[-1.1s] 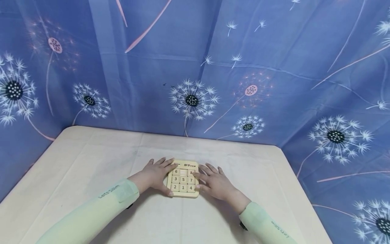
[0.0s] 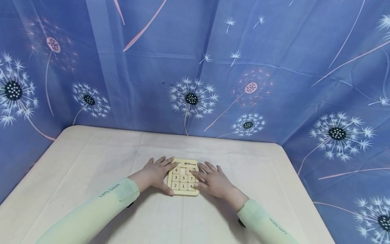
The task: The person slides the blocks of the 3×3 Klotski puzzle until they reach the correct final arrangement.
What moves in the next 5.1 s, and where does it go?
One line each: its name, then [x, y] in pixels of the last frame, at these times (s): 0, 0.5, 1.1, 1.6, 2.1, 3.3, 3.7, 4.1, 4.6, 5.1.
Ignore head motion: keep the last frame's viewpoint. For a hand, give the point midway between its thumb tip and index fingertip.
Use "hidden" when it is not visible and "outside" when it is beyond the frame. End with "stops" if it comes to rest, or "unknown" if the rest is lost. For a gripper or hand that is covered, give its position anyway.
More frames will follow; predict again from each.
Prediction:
number 8 puzzle tile: [192, 171] [189, 171] [187, 171] [185, 171] stops

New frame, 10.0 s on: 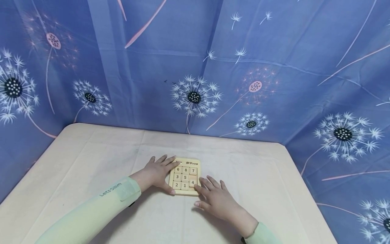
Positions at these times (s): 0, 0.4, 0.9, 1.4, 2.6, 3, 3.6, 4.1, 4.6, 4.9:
number 1 puzzle tile: [185, 185] [185, 185] [185, 185] [185, 185] [185, 186] [188, 186] [192, 186] [193, 186] [193, 186] hidden

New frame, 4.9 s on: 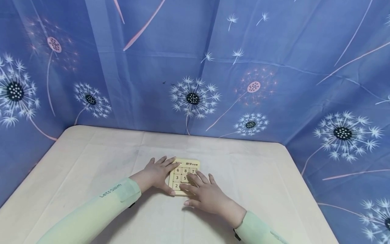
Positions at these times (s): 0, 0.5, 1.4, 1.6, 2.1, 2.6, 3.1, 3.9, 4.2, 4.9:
number 2 puzzle tile: [176, 186] [177, 186] [184, 186] [184, 187] [184, 187] [185, 187] [184, 187] [184, 187] [184, 187] hidden

